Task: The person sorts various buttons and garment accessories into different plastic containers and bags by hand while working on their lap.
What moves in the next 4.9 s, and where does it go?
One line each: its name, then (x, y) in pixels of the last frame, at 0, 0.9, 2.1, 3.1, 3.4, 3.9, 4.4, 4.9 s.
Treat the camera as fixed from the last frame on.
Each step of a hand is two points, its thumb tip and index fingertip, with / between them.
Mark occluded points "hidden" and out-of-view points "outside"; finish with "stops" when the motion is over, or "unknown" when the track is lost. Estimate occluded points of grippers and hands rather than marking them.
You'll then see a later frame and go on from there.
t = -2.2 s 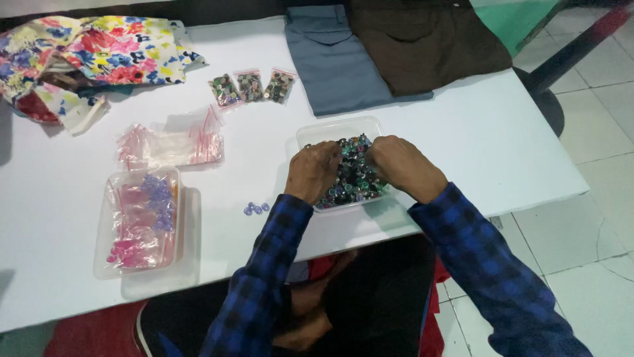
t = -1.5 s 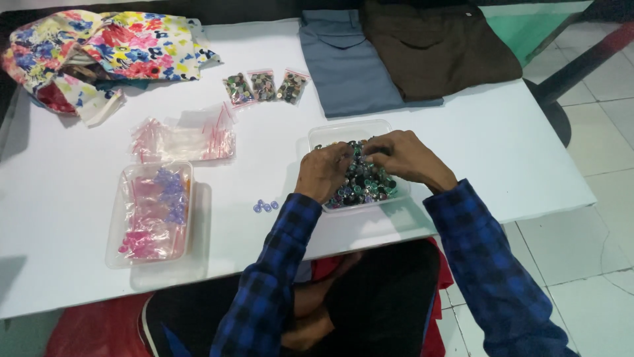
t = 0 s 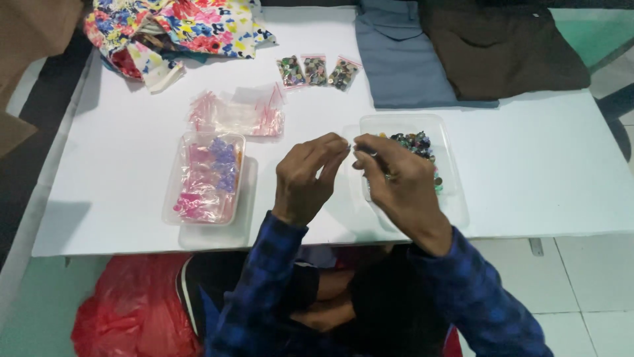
small clear zip bag: hidden hidden hidden hidden hidden (269, 101) (290, 150) (313, 163)
left hand: (347, 151)/(350, 147) (299, 204)/(296, 190) (293, 199)/(291, 180) (283, 165)/(269, 143) (290, 166)/(273, 144) (285, 160)/(271, 143) (294, 151)/(284, 142) (329, 168)/(274, 147)
right hand: (359, 153)/(354, 139) (310, 209)/(312, 193) (304, 195)/(311, 174) (284, 111)/(269, 108) (280, 110)/(268, 108) (278, 94)/(270, 84) (307, 138)/(304, 133) (334, 164)/(338, 160)

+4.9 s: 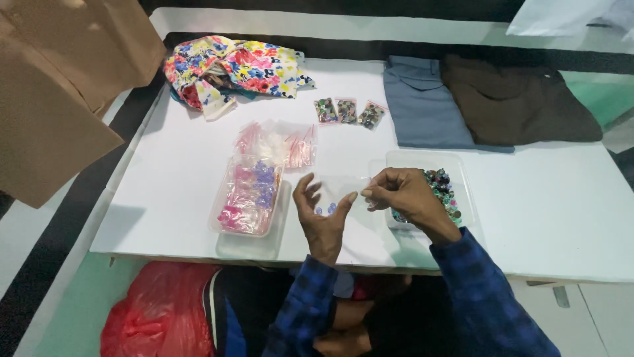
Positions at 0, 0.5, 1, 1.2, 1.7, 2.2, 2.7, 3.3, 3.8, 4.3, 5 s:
small clear zip bag: (344, 190) (350, 203) (342, 205) (351, 200) (360, 224) (359, 224) (363, 240) (348, 223) (330, 213) (322, 215) (305, 211)
left hand: (358, 196)/(310, 175) (349, 195)/(348, 194) (337, 199)/(340, 197) (337, 204)/(343, 183) (346, 226)/(365, 218) (354, 234)/(354, 233) (351, 247)/(363, 235) (340, 223)/(347, 223) (329, 228)/(325, 214) (316, 220)/(313, 214) (300, 216)/(296, 209)
right hand: (363, 192)/(366, 189) (357, 203)/(342, 191) (358, 212)/(346, 213) (357, 212)/(353, 213) (369, 237)/(365, 238) (367, 230)/(359, 232) (390, 240)/(366, 233) (362, 230)/(358, 229) (346, 220)/(338, 221) (338, 215)/(326, 213) (338, 209)/(328, 192)

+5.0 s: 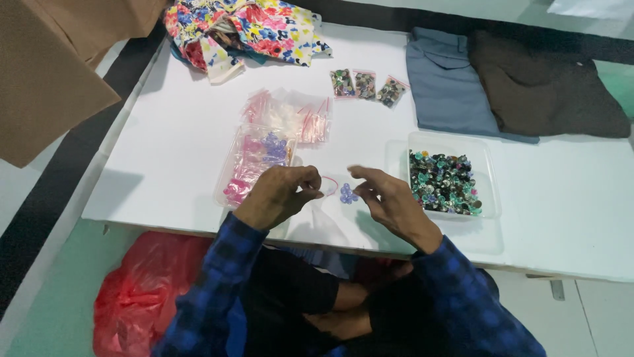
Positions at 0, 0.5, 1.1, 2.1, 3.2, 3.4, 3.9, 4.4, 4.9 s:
small clear zip bag: (324, 190) (323, 189) (330, 183) (321, 185) (321, 182) (325, 182) (315, 179) (312, 181) (308, 181)
bunch of translucent purple buttons: (348, 193) (348, 193) (348, 193) (348, 193) (348, 193) (348, 193) (348, 193) (309, 194) (305, 194)
left hand: (318, 195)/(315, 187) (316, 193)/(315, 184) (326, 188)/(326, 177) (315, 185)/(315, 177) (319, 181)/(318, 174) (325, 182)/(322, 173) (311, 180)/(309, 172) (308, 182)/(306, 174) (304, 181)/(303, 174)
right hand: (359, 191)/(351, 172) (355, 193)/(353, 188) (347, 180)/(348, 168) (352, 191)/(346, 187) (350, 172)/(345, 163) (340, 174)/(335, 166) (345, 189)/(338, 182) (332, 194)/(324, 188) (334, 183)/(329, 179)

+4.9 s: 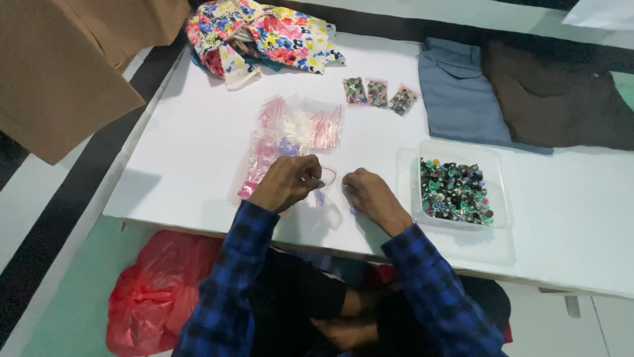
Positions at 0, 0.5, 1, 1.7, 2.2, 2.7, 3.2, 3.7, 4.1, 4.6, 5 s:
small clear zip bag: (323, 184) (331, 187) (328, 185) (337, 189) (345, 198) (352, 205) (346, 197) (273, 179) (272, 192) stops
bunch of translucent purple buttons: (320, 197) (328, 199) (325, 197) (334, 203) (344, 211) (354, 217) (345, 211) (290, 181) hidden hidden hidden
left hand: (319, 185)/(317, 178) (331, 187)/(326, 179) (323, 184)/(323, 177) (338, 191)/(333, 182) (351, 192)/(340, 187) (356, 193)/(353, 190) (341, 179)/(339, 181) (250, 172)/(245, 175) (254, 180)/(243, 164) (252, 177)/(249, 165) (246, 174)/(248, 167)
right hand: (347, 188)/(342, 183) (343, 174)/(335, 165) (359, 215)/(348, 205) (346, 182)/(341, 169) (352, 198)/(352, 166) (357, 199)/(350, 193) (347, 202)/(343, 190) (279, 184)/(285, 169) (275, 205)/(277, 186) stops

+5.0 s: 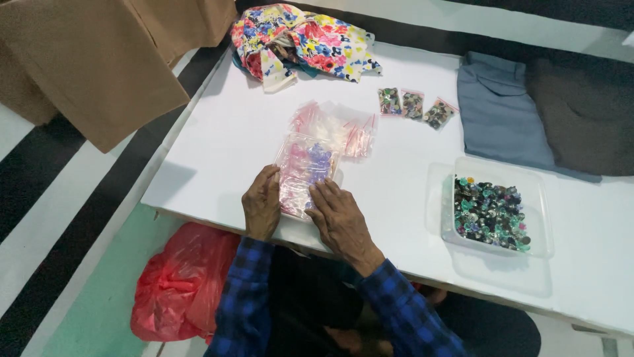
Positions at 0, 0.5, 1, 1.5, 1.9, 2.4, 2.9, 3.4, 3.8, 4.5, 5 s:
left hand: (277, 175)/(279, 168) (278, 176)/(280, 168) (273, 172)/(261, 159) (459, 196)/(466, 186) (463, 200)/(479, 187) (471, 202)/(485, 180) (479, 204)/(491, 189) (486, 188)/(498, 179) (481, 182)/(491, 175) (469, 195)/(481, 183) (481, 197)/(489, 187)
right hand: (303, 211)/(308, 188) (305, 210)/(310, 188) (310, 213)/(317, 187) (500, 188)/(493, 178) (535, 198)/(513, 192) (504, 191)/(504, 187) (527, 215)/(511, 209) (524, 199)/(514, 198) (501, 199)/(499, 196) (497, 194)/(498, 193) (521, 212)/(510, 213)

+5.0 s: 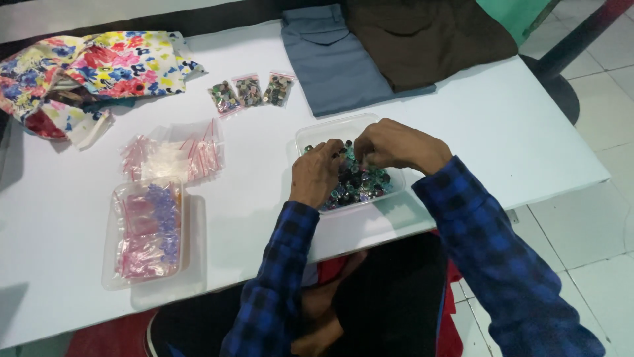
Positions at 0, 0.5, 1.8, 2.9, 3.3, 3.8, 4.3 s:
left hand: (338, 160)/(340, 147) (334, 150)/(341, 146) (348, 160)/(347, 154) (330, 152)/(339, 131) (340, 165)/(344, 162) (314, 172)/(329, 162) (325, 173)/(329, 178)
right hand: (367, 163)/(362, 165) (361, 160)/(356, 161) (366, 147)/(361, 141) (357, 151)/(352, 157) (365, 148)/(358, 148) (357, 179)/(350, 171) (353, 171)/(351, 169)

